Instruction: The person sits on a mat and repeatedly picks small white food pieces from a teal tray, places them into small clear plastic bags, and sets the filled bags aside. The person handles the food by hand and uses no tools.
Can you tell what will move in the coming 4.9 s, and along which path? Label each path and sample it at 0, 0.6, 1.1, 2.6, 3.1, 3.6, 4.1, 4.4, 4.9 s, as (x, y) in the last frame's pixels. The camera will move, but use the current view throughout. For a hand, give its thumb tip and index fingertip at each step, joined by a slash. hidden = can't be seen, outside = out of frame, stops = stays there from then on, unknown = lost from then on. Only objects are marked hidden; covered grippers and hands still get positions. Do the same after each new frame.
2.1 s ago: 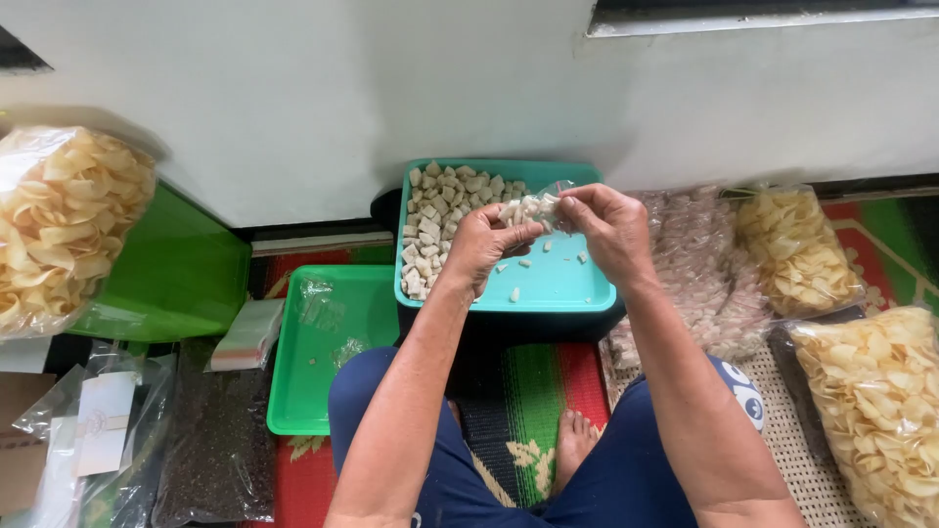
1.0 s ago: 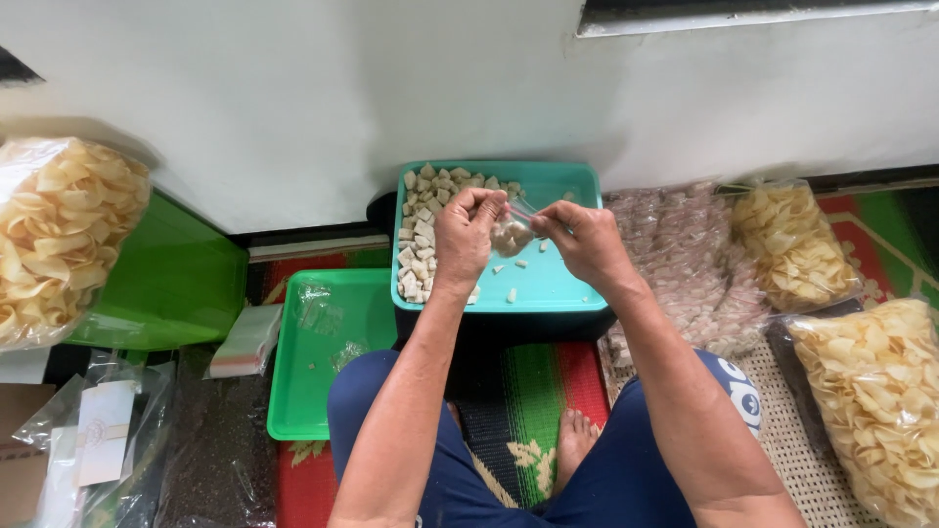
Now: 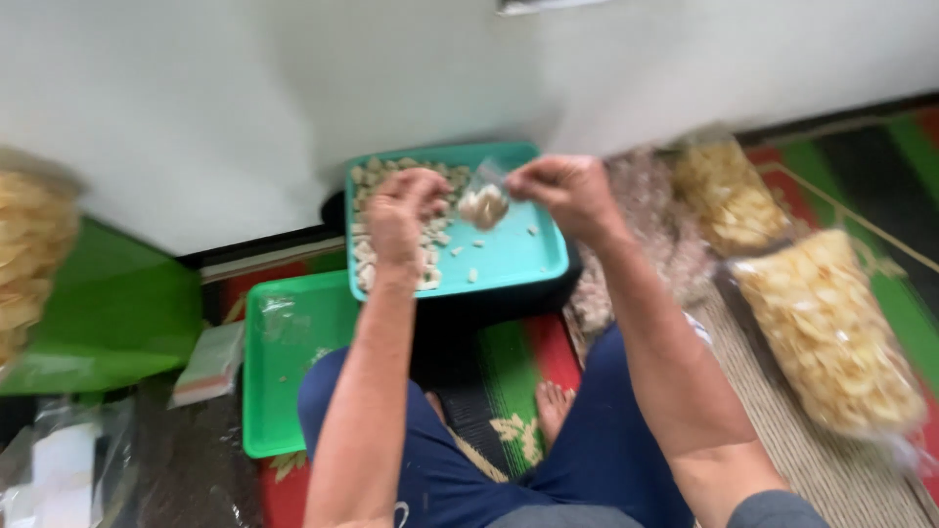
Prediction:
small clear zip bag of white pieces: (483, 199) (712, 302) (717, 308) hidden hidden hidden hidden hidden hidden
small clear zip bag: (318, 362) (318, 362) (318, 362) (318, 362) (318, 362) (308, 366) (338, 328) (415, 284) (450, 238)
left hand: (436, 172)/(436, 176) (363, 271)/(363, 264) (349, 269)/(345, 263) (334, 424)/(323, 414) (342, 368)/(313, 348) (324, 370)/(314, 376) (363, 282)/(360, 282) (439, 250)/(432, 243) (429, 214)/(442, 229)
right hand: (511, 187)/(512, 181) (726, 302)/(724, 305) (730, 308)/(722, 310) (616, 233)/(607, 231) (533, 303)/(528, 293) (530, 304)/(525, 293) (457, 283)/(443, 261) (456, 238)/(449, 224) (472, 203)/(470, 190)

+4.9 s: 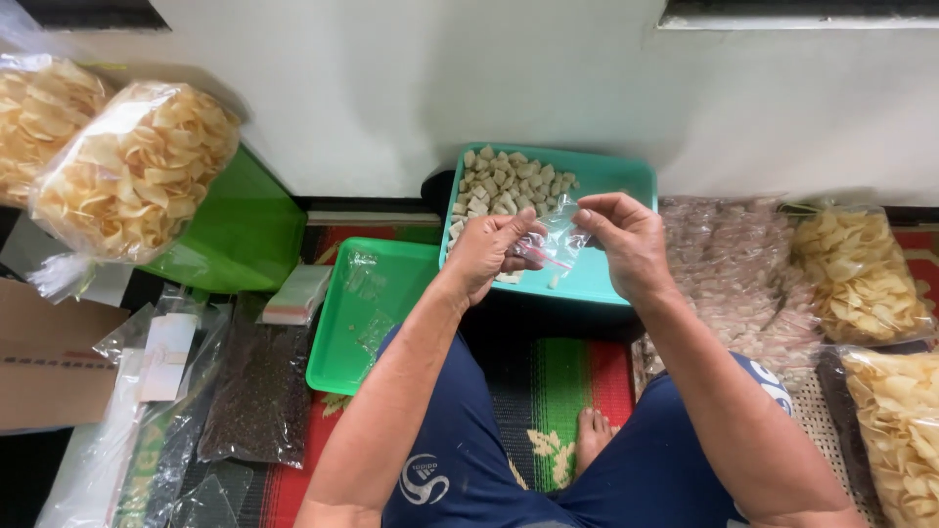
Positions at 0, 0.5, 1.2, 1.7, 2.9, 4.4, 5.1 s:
small clear zip bag: (555, 241) (549, 226) (558, 225) (536, 216) (550, 201) (556, 203) (537, 208)
left hand: (535, 213)/(542, 231) (534, 212)/(553, 202) (544, 213)/(541, 215) (521, 204)/(522, 207) (552, 217)/(545, 217) stops
right hand: (578, 213)/(579, 200) (575, 206)/(581, 184) (573, 207)/(564, 203) (571, 214)/(556, 205) (558, 225)/(547, 224) (538, 237)/(543, 217) (552, 228)/(552, 216)

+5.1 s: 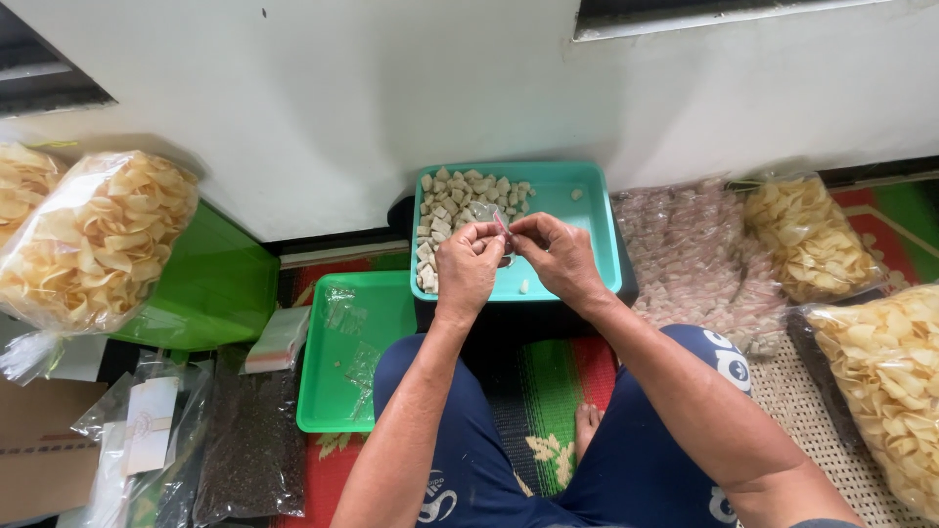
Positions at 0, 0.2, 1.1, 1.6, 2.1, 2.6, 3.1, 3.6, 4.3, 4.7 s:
small clear zip bag: (493, 221) (494, 218) (485, 220) (487, 219) (492, 226) (500, 230) (513, 242) (514, 254) (502, 233) (498, 239)
left hand: (501, 238)/(505, 227) (504, 236)/(507, 229) (499, 232)/(509, 227) (507, 231)/(509, 229) (517, 233)/(510, 237) (498, 238)/(498, 218) (501, 248)/(506, 233) (509, 256)/(505, 265) (474, 221)/(478, 233) (481, 228)/(480, 232)
right hand: (511, 238)/(509, 227) (512, 237)/(508, 227) (509, 238)/(504, 230) (501, 246)/(501, 231) (513, 240)/(507, 241) (508, 257)/(506, 240) (524, 247)/(524, 239) (520, 251)/(524, 252) (522, 234)/(528, 200) (500, 264)/(501, 229)

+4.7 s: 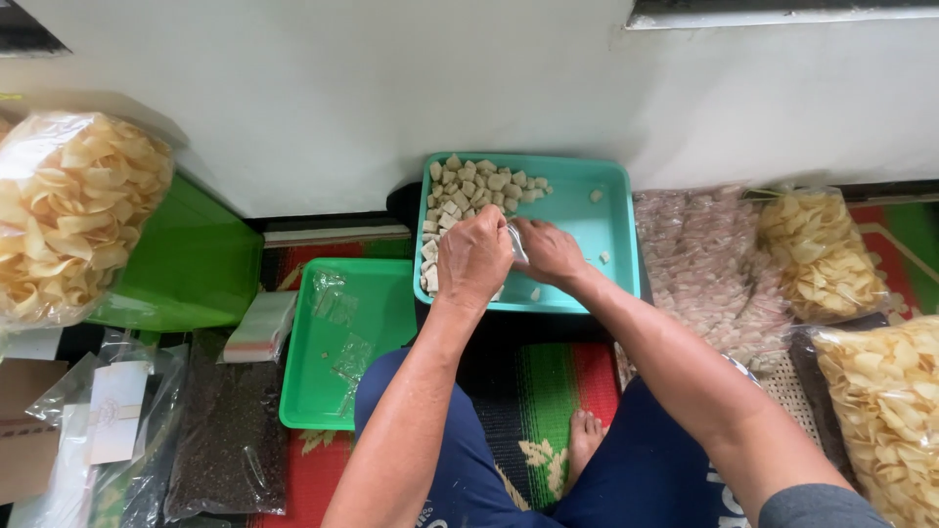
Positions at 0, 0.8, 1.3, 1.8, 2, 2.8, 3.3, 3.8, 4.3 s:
small clear zip bag: (516, 245) (520, 242) (534, 248) (540, 251) (541, 237) (537, 242) (536, 250) stops
left hand: (498, 231)/(497, 236) (500, 234)/(502, 237) (522, 231)/(522, 231) (529, 235)/(532, 237) stops
right hand: (509, 265)/(513, 227) (547, 237)/(545, 214) (553, 255)/(539, 234) (549, 255)/(542, 235) (554, 249)/(548, 222) (552, 243)/(531, 217) (554, 241)/(538, 238) (561, 250)/(549, 249) (542, 263)/(541, 259)

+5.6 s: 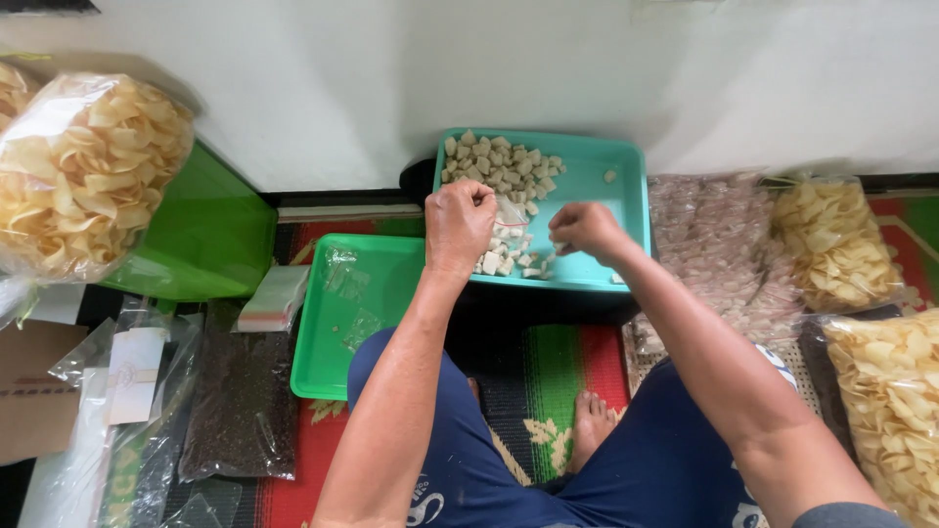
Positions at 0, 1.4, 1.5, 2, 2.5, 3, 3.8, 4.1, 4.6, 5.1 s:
small clear zip bag: (509, 221) (548, 223) (547, 223) (511, 206) (524, 210) (541, 220) (543, 226) (544, 222) (544, 217) (539, 216)
left hand: (490, 200)/(495, 202) (530, 203)/(541, 204) (529, 203)/(540, 206) (486, 183)/(495, 182) (506, 189)/(513, 188) (531, 205)/(537, 208) (533, 203)/(539, 205) (531, 204)/(541, 204) (539, 187)/(534, 186) (558, 203)/(549, 189)
right hand: (555, 235)/(552, 226) (548, 198)/(539, 194) (551, 195)/(540, 187) (511, 258)/(526, 234) (551, 247)/(547, 236) (553, 219)/(550, 202) (555, 214)/(552, 202) (553, 211)/(545, 199) (553, 215)/(547, 209) (557, 202)/(555, 196)

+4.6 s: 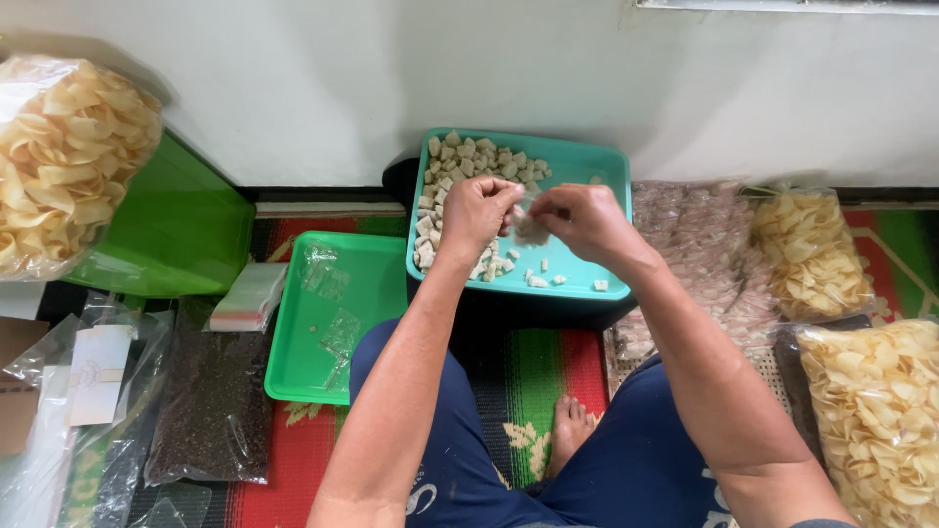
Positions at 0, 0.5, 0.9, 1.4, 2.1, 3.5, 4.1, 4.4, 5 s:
small clear zip bag: (528, 221) (523, 220) (532, 195) (537, 195) (535, 191) (536, 193) (529, 212) (525, 210) (795, 264)
left hand: (524, 190)/(519, 189) (543, 207)/(534, 193) (543, 212)/(529, 195) (546, 199)/(537, 196) (549, 204)/(541, 200) (550, 211)/(543, 198) (538, 184)/(536, 182) (536, 185)/(533, 181) (462, 184)/(467, 180)
right hand: (538, 219)/(532, 213) (542, 207)/(540, 201) (551, 186)/(552, 185) (553, 186)/(555, 184) (553, 177)/(557, 175) (561, 179)/(561, 161) (540, 193)/(540, 185) (540, 194)/(543, 191) (828, 262)/(827, 265)

